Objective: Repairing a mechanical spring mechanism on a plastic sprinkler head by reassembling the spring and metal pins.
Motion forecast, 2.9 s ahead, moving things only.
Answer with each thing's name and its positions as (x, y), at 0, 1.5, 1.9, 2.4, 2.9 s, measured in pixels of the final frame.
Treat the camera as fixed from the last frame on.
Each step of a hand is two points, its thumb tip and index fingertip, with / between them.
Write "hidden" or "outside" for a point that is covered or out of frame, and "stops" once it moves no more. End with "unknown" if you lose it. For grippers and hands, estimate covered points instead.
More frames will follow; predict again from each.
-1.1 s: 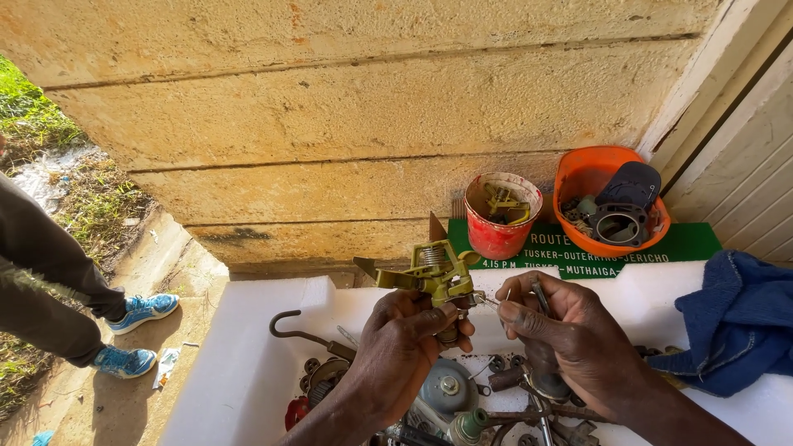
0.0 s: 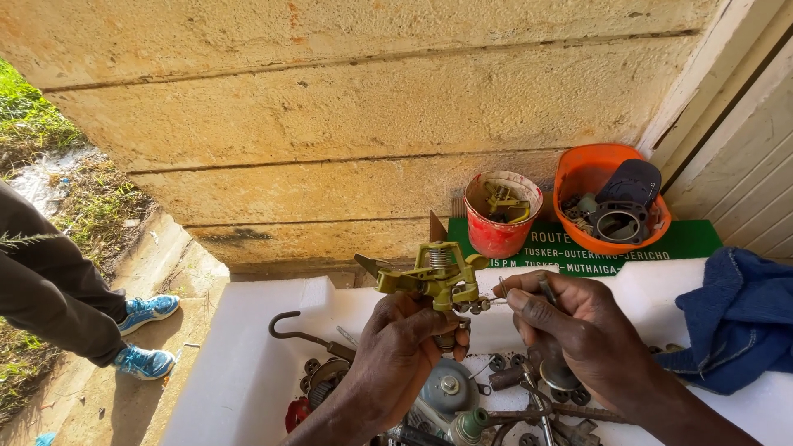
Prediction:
thin bent wire pin: (494, 299) (497, 321) (492, 323) (502, 313) (501, 312)
left hand: (458, 323)/(457, 326) (455, 324)/(456, 292) (449, 318)/(434, 314) (455, 326)/(450, 322) (462, 326)/(460, 313)
right hand: (514, 297)/(502, 297) (511, 313)/(510, 320) (509, 316)/(509, 329) (515, 295)/(516, 318) (491, 325)/(489, 329)

